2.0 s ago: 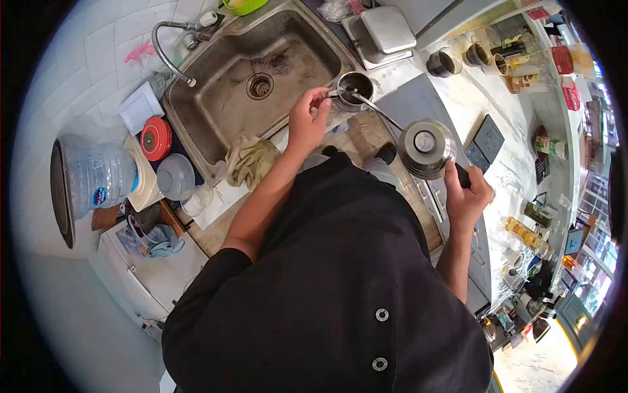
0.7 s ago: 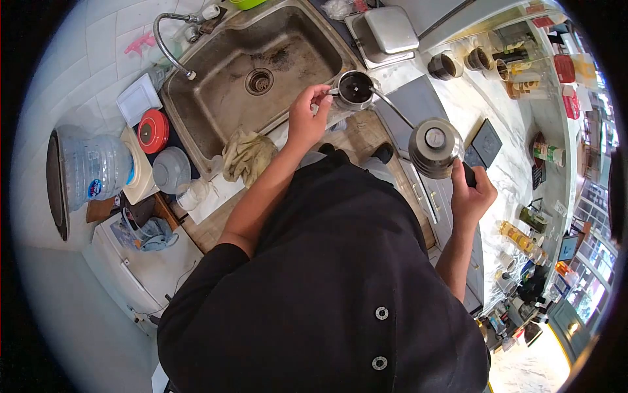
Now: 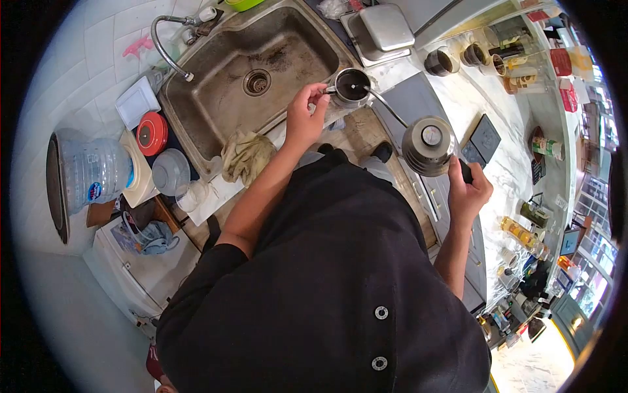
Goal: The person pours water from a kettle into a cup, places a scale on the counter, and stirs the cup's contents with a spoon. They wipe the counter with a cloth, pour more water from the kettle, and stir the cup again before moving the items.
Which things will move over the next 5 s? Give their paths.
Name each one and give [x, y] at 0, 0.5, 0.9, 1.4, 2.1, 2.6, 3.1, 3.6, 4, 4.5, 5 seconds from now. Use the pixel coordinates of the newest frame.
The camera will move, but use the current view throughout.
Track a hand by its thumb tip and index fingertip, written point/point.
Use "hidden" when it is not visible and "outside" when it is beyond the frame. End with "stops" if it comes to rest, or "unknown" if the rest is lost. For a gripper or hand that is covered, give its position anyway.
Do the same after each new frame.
steel gooseneck kettle: [429, 146] [414, 139] [423, 135] [461, 124] [475, 104] [469, 96] stops
steel coffee dripper cup with handles: [351, 87] [351, 87] [351, 87] [351, 87] [351, 87] [351, 87] [351, 87] [353, 91] [429, 122] [510, 184] [521, 179]
left hand: [328, 98]/[326, 88] [321, 101]/[314, 85] [322, 110]/[316, 94] [327, 111]/[323, 95] [440, 118]/[443, 104] [412, 90]/[412, 75] [321, 88]/[317, 71] [332, 91]/[330, 91] [412, 116]/[409, 113] [507, 177]/[507, 172] [524, 173]/[525, 169]
right hand: [452, 158]/[461, 174] [451, 156]/[450, 162] [462, 159]/[454, 169] [486, 152]/[476, 164] [495, 121]/[488, 136] [488, 112]/[481, 126] [399, 110]/[397, 106] [371, 107]/[369, 116] [436, 143]/[430, 152] [504, 201]/[495, 204] [512, 192]/[505, 192]

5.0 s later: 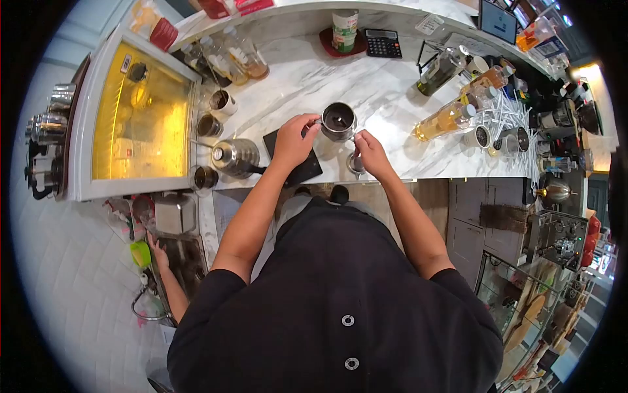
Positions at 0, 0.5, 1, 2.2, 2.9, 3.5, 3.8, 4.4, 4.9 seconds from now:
steel coffee dripper cup with handles: [338, 122] [338, 114] [338, 114] [338, 114] [338, 114] [338, 114] [341, 115] [313, 102] [282, 105]
black digital scale: [294, 159] [294, 159] [294, 159] [290, 151] [289, 125] [289, 130] stops
left hand: [318, 127]/[317, 119] [319, 118]/[319, 110] [316, 125]/[311, 105] [251, 141]/[253, 131] [232, 137]/[232, 127] [285, 124]/[288, 109] [316, 117]/[317, 108] [283, 104]/[283, 98] [254, 110]/[253, 105]
right hand: [355, 137]/[354, 145] [354, 129]/[352, 139] [359, 134]/[362, 132] [292, 186]/[300, 148] [279, 157]/[299, 128] [351, 136]/[359, 128] [348, 136]/[348, 140] [323, 120]/[325, 130] [290, 121]/[293, 131]

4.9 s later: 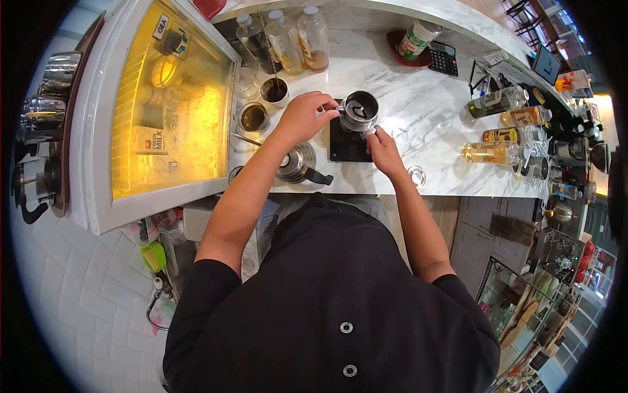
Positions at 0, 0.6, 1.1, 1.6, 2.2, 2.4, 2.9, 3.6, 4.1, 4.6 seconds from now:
paper cup of coffee grounds: [274, 92] [274, 92] [274, 92] [275, 91] [274, 90] [270, 87] [243, 155] [272, 185] [288, 175] [299, 168]
long twisted bar spoon: [271, 61] [271, 61] [271, 61] [271, 61] [268, 57] [262, 39] [215, 83] [273, 147] [325, 143] [357, 128]
left hand: [336, 115]/[333, 108] [287, 129]/[282, 112] [257, 187]/[252, 177] [247, 185]/[242, 176] [242, 183]/[237, 174] [241, 180]/[236, 170] [252, 168]/[220, 146] [287, 190]/[257, 176] [304, 183]/[274, 167] [313, 177]/[280, 159]
right hand: [367, 132]/[367, 142] [368, 142]/[377, 136] [317, 147]/[321, 141] [279, 114]/[266, 74] [277, 104]/[268, 76] [274, 102]/[264, 70] [243, 183]/[212, 139] [261, 180]/[235, 177] [303, 170]/[270, 159] [326, 149]/[303, 132]

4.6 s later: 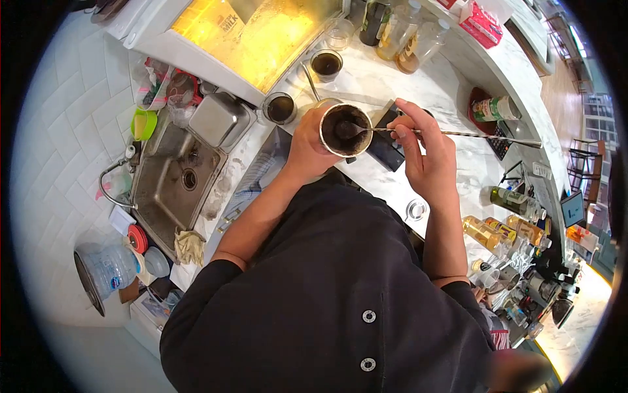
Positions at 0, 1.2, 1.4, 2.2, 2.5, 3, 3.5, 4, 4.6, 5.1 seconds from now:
paper cup of coffee grounds: [345, 131] [373, 138] [375, 136] [386, 125] [385, 130] [382, 131] [371, 135] [371, 139] [380, 129] [376, 128]
long twisted bar spoon: [442, 133] [458, 145] [460, 144] [492, 139] [491, 140] [494, 140] [460, 148] [453, 148] [484, 147] [487, 149]
left hand: [354, 146]/[340, 111] [375, 150]/[371, 117] [378, 153]/[370, 115] [391, 144]/[379, 107] [387, 149]/[377, 112] [384, 150]/[375, 113] [377, 151]/[357, 116] [373, 155]/[356, 122] [384, 148]/[369, 114] [382, 149]/[368, 115]
right hand: [398, 129]/[396, 102] [420, 141]/[424, 119] [431, 139]/[435, 119] [479, 133]/[484, 120] [466, 131]/[466, 120] [488, 138]/[491, 126] [429, 139]/[431, 127] [418, 139]/[419, 128] [472, 140]/[476, 129] [465, 135]/[465, 126]

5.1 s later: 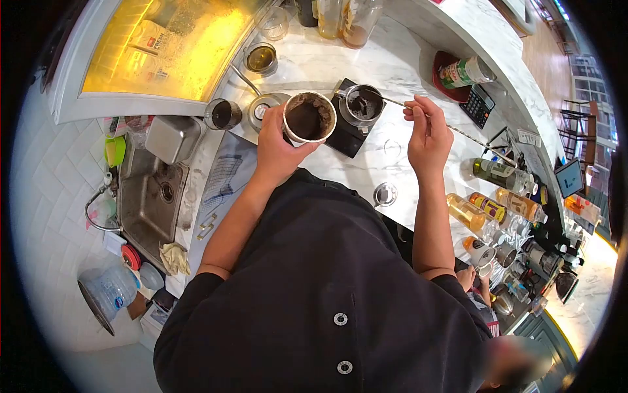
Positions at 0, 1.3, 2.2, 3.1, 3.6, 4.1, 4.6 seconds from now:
paper cup of coffee grounds: [309, 119] [282, 136] [306, 127] [307, 122] [296, 129] [281, 140] [287, 140]
long twisted bar spoon: [442, 124] [371, 142] [406, 127] [435, 119] [417, 131] [361, 135] [370, 134]
left hand: [318, 141]/[296, 106] [301, 147]/[265, 119] [316, 145]/[295, 112] [316, 141]/[294, 110] [309, 147]/[289, 115] [297, 147]/[263, 123] [298, 147]/[268, 121]
right hand: [416, 109]/[415, 98] [328, 134]/[324, 124] [384, 120]/[382, 108] [415, 110]/[409, 102] [398, 122]/[393, 110] [319, 136]/[313, 129] [322, 135]/[314, 129]

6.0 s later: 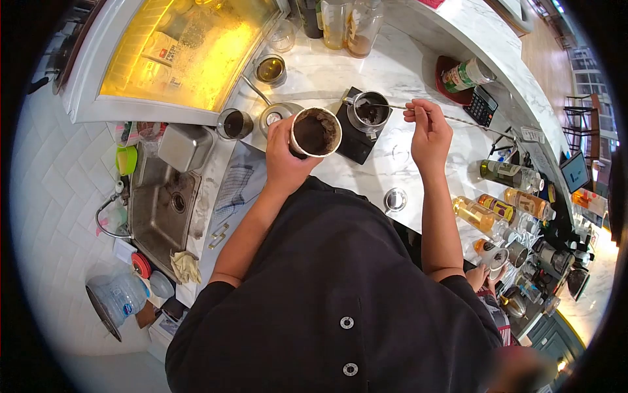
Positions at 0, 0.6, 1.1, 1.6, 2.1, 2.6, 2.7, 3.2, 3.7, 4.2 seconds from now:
paper cup of coffee grounds: [316, 134] [313, 132] [312, 131] [307, 126] [318, 57] [336, 52] [333, 55] [329, 56] stops
long twisted bar spoon: [440, 116] [440, 113] [450, 109] [351, 69] [347, 2] [352, 9] [354, 14] [346, 23] [344, 30] [342, 26]
left hand: [321, 151]/[299, 117] [322, 152]/[298, 119] [323, 149]/[298, 117] [321, 147]/[297, 114] [334, 80]/[307, 50] [346, 74]/[325, 44] [343, 75]/[323, 48] [338, 76]/[320, 53] [334, 74]/[316, 53] [333, 76]/[300, 48]
right hand: [420, 108]/[414, 101] [418, 105]/[414, 99] [428, 99]/[424, 89] [320, 107]/[302, 87] [338, 19]/[328, 15] [345, 32]/[338, 28] [346, 37]/[338, 32] [335, 46]/[335, 32] [338, 49]/[338, 32] [352, 53]/[350, 41]

